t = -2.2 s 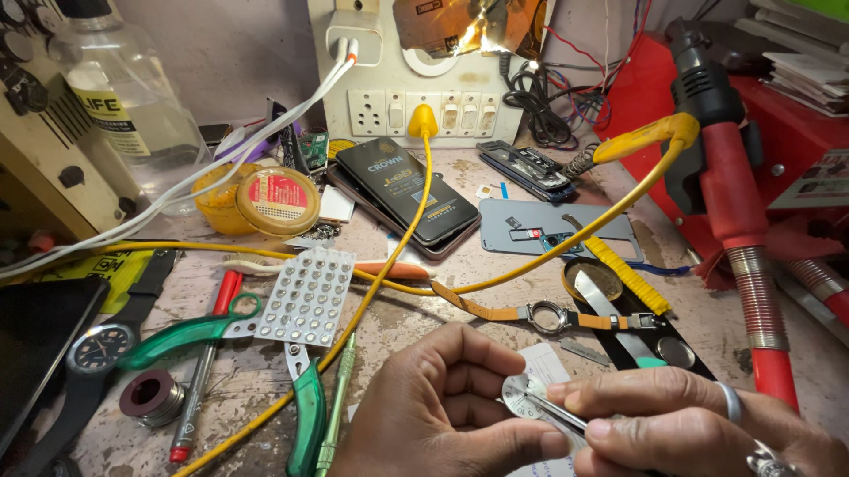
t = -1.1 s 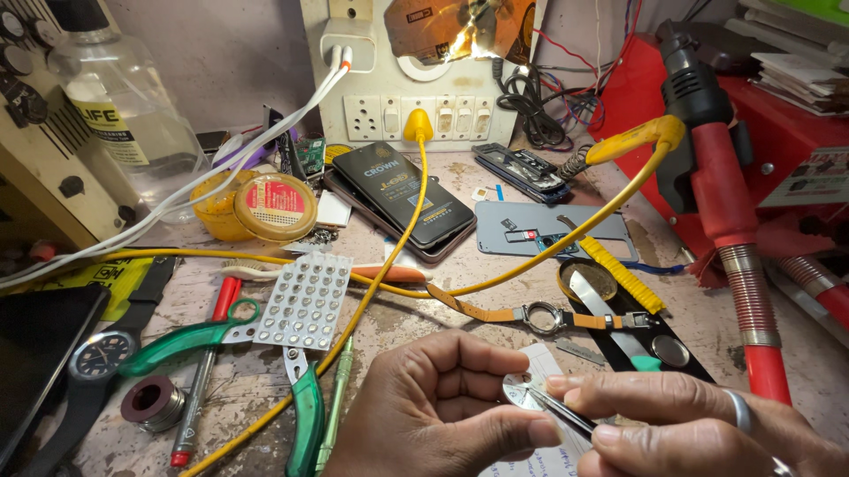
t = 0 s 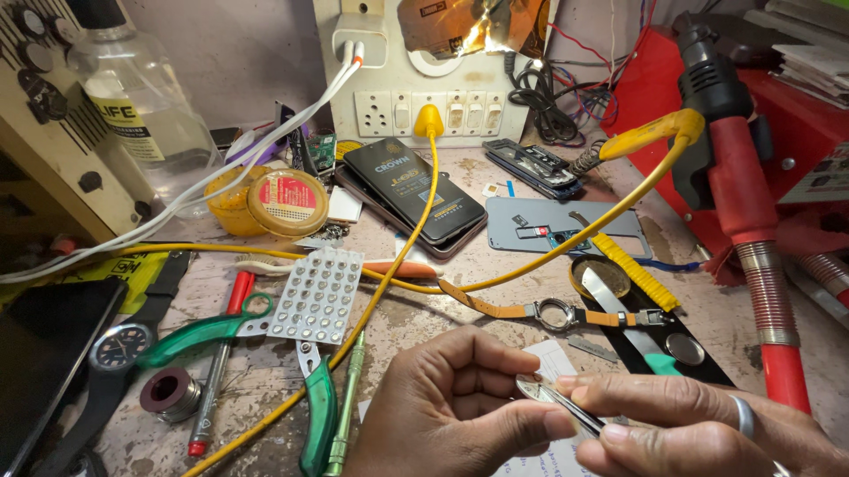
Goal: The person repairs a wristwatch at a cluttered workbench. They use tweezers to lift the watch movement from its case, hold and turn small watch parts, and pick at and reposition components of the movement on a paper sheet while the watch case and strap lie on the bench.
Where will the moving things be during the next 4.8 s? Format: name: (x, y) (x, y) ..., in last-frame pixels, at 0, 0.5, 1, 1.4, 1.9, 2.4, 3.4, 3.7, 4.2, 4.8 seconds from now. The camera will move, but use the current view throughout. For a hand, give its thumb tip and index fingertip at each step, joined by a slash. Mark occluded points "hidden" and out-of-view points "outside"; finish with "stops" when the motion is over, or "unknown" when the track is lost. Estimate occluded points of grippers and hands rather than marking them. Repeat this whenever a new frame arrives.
metal tweezers: (589, 421) (589, 421) (597, 425) (600, 431) (609, 434) (606, 435) (598, 432) (612, 434) (648, 445) (666, 458)
left hand: (550, 409)/(532, 373) (553, 411)/(534, 372) (554, 417)/(539, 375) (560, 428)/(541, 372) (561, 428)/(540, 381) (562, 435)/(547, 389) (554, 423)/(538, 378) (555, 425)/(541, 378) (557, 429)/(548, 385) (551, 439)/(545, 392)
right hand: outside/(600, 457) outside/(607, 460) outside/(613, 466) outside/(609, 461) outside/(607, 453) outside/(607, 443) outside/(600, 460) (592, 452)/(611, 447) (616, 460)/(652, 444) (619, 458)/(654, 442)

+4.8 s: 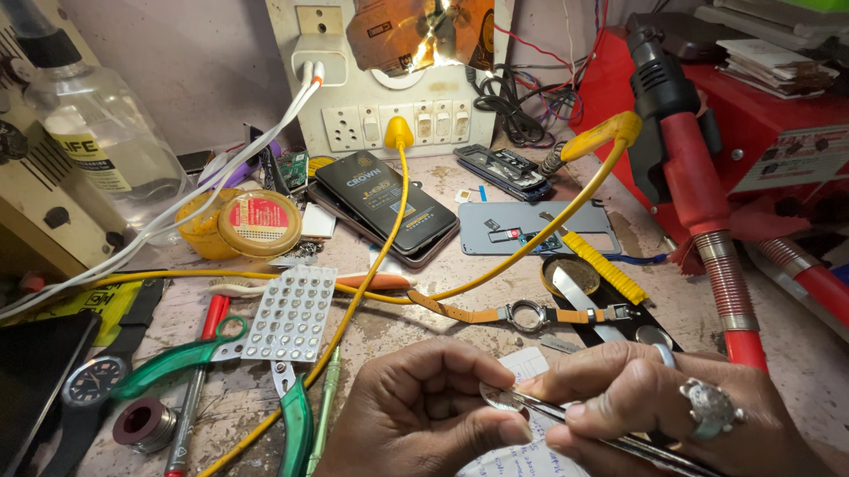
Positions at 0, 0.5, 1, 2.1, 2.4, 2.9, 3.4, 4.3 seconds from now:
metal tweezers: (604, 435) (610, 439) (582, 440) (579, 436) (576, 436) (539, 419) (538, 419) (629, 405)
round silver watch dial: (500, 397) (499, 401) (493, 396) (492, 394) (491, 396) (488, 392) (489, 387) (456, 343)
left hand: (507, 428)/(503, 384) (506, 431)/(502, 387) (504, 424)/(497, 383) (502, 421)/(493, 381) (502, 421)/(492, 381) (498, 416)/(489, 377) (500, 411)/(489, 375) (471, 375)/(460, 321)
right hand: (564, 439)/(592, 422) (566, 445)/(598, 419) (549, 450)/(574, 443) (549, 443)/(579, 435) (553, 452)/(579, 438) (563, 467)/(547, 442) (566, 443)/(546, 396) (563, 395)/(583, 373)

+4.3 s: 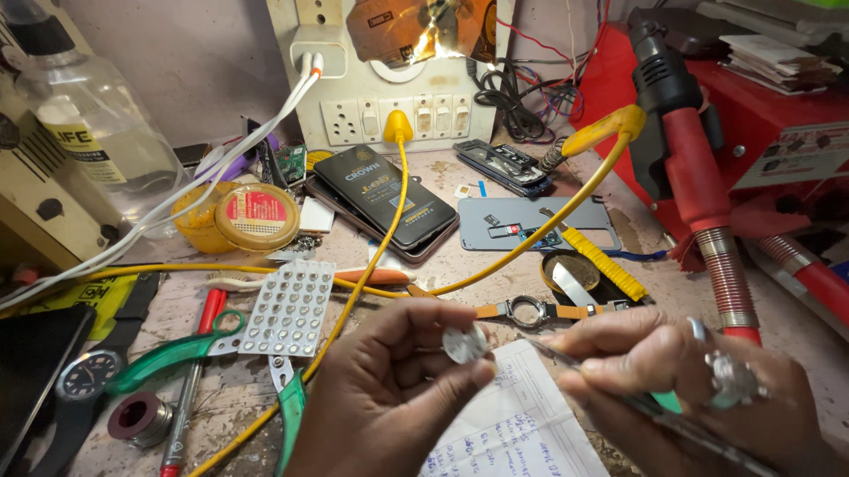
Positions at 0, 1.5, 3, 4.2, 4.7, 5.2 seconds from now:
metal tweezers: (637, 404) (654, 289) (619, 330) (605, 360) (587, 352) (594, 310)
round silver watch dial: (464, 343) (466, 354) (514, 374) (520, 354) (526, 347) (503, 336)
small watch movement: hidden hidden (515, 379) hidden hidden (507, 334)
left hand: (480, 374)/(469, 321) (489, 382)/(477, 327) (515, 398)/(511, 337) (515, 373)/(517, 330) (527, 369)/(517, 318) (510, 367)/(500, 316)
right hand: (572, 394)/(592, 373) (564, 310)/(571, 299) (545, 389)/(550, 375) (544, 369)/(535, 353) (541, 358)/(535, 344) (558, 349)/(567, 331)

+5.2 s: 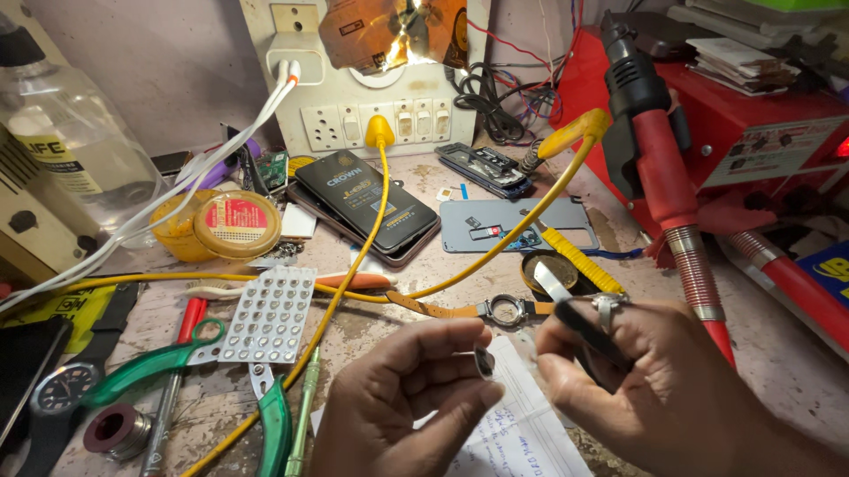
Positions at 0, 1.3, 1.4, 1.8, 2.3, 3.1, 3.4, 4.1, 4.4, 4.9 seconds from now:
metal tweezers: (590, 331) (596, 447) (598, 448) (602, 427) (606, 425) (611, 425) (683, 348) (609, 391) (605, 394) (610, 388)
round silver watch dial: (483, 363) (501, 389) (503, 388) (509, 386) (511, 391) (503, 385) (485, 365) (492, 361) (489, 362) (489, 369)
small watch movement: (487, 360) (505, 387) (507, 386) (512, 385) (516, 393) (507, 384) (486, 363) (489, 359) (486, 359) (491, 367)
left hand: (490, 402)/(480, 339) (498, 421)/(498, 370) (502, 417)/(499, 367) (502, 416)/(495, 345) (509, 424)/(497, 341) (505, 422)/(505, 356) (481, 387)/(482, 338) (470, 364)/(472, 341) (467, 366)/(469, 343) (480, 378)/(476, 350)
right hand: (548, 377)/(559, 356) (530, 422)/(557, 402) (533, 427)/(564, 402) (528, 411)/(560, 380) (540, 415)/(569, 374) (547, 411)/(557, 381) (738, 325)/(629, 308) (548, 400)/(557, 357) (541, 403)/(551, 372) (548, 397)/(556, 383)

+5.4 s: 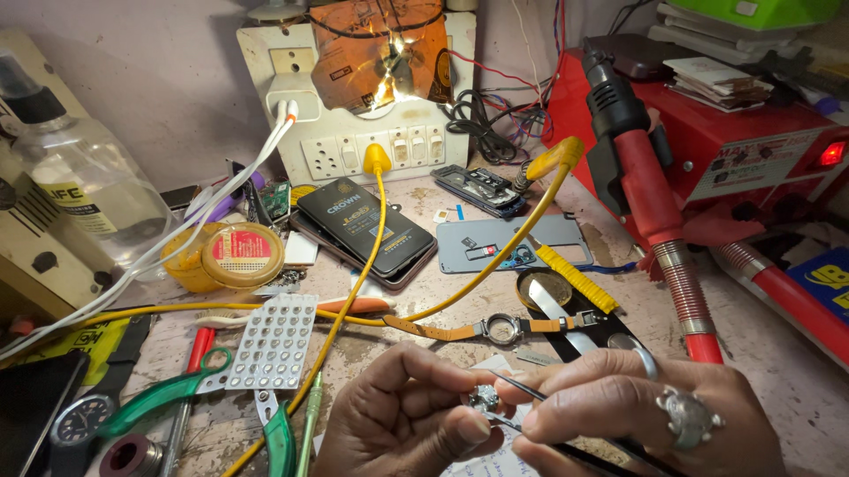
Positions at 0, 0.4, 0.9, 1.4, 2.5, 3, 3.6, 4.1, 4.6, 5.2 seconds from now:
metal tweezers: (584, 435) (530, 415) (523, 418) (522, 416) (572, 408) (573, 414) (592, 413) (671, 363) (681, 346) (672, 359)
round silver watch dial: (483, 400) (477, 399) (472, 397) (472, 394) (491, 439) (497, 452) (493, 437) (475, 415) (477, 424) (481, 423)
small watch movement: (484, 397) (478, 396) (473, 394) (474, 391) (492, 436) (497, 450) (515, 434) (541, 375) (554, 367) (539, 378)
left hand: (470, 413)/(467, 384) (466, 421)/(456, 387) (460, 420)/(448, 390) (461, 420)/(450, 383) (473, 464)/(454, 335) outside/(463, 349) (486, 475)/(466, 352) (472, 459)/(464, 384) (476, 470)/(469, 390) (482, 469)/(469, 376)
right hand: (521, 450)/(536, 419) (505, 463)/(530, 445) outside/(515, 453) outside/(516, 452) (518, 461)/(528, 441) (525, 467)/(532, 452) (536, 452)/(555, 429) (567, 391)/(567, 335) (582, 376)/(567, 314) (556, 384)/(574, 336)

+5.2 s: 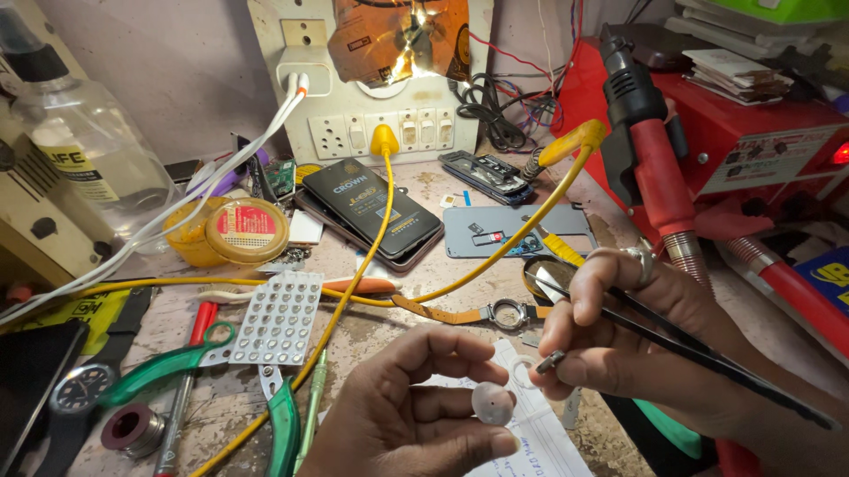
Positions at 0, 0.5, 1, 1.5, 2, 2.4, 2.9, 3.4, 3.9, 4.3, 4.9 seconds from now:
metal tweezers: (683, 347) (675, 373) (648, 385) (650, 408) (703, 302) (616, 294) (585, 311) (594, 294) (509, 334) (521, 343) (542, 357)
round silver watch dial: (492, 403) (493, 410) (482, 413) (471, 417) (461, 420) stops
small watch movement: (550, 362) (529, 368) (526, 368) (502, 407) stops
small watch movement: hidden hidden hidden hidden hidden hidden hidden hidden hidden (461, 347) (483, 356)
left hand: (495, 443)/(483, 358) (500, 455)/(482, 357) (486, 462)/(476, 362) (493, 422)/(475, 354) (422, 344)/(430, 319) (418, 199)/(424, 197) (411, 176)/(409, 174) (434, 156)/(429, 151) (431, 300)/(438, 286) (446, 338)/(465, 328) (459, 350)/(472, 337)
right hand: (568, 367)/(589, 323) (552, 378)/(573, 345) (539, 373)/(538, 362) (534, 355)/(520, 336) (607, 251)/(586, 287) (577, 288)/(620, 333) (554, 301)/(577, 330) (552, 290)/(589, 322) (535, 359)/(525, 324) (514, 360)/(507, 328) (498, 387)/(493, 339)

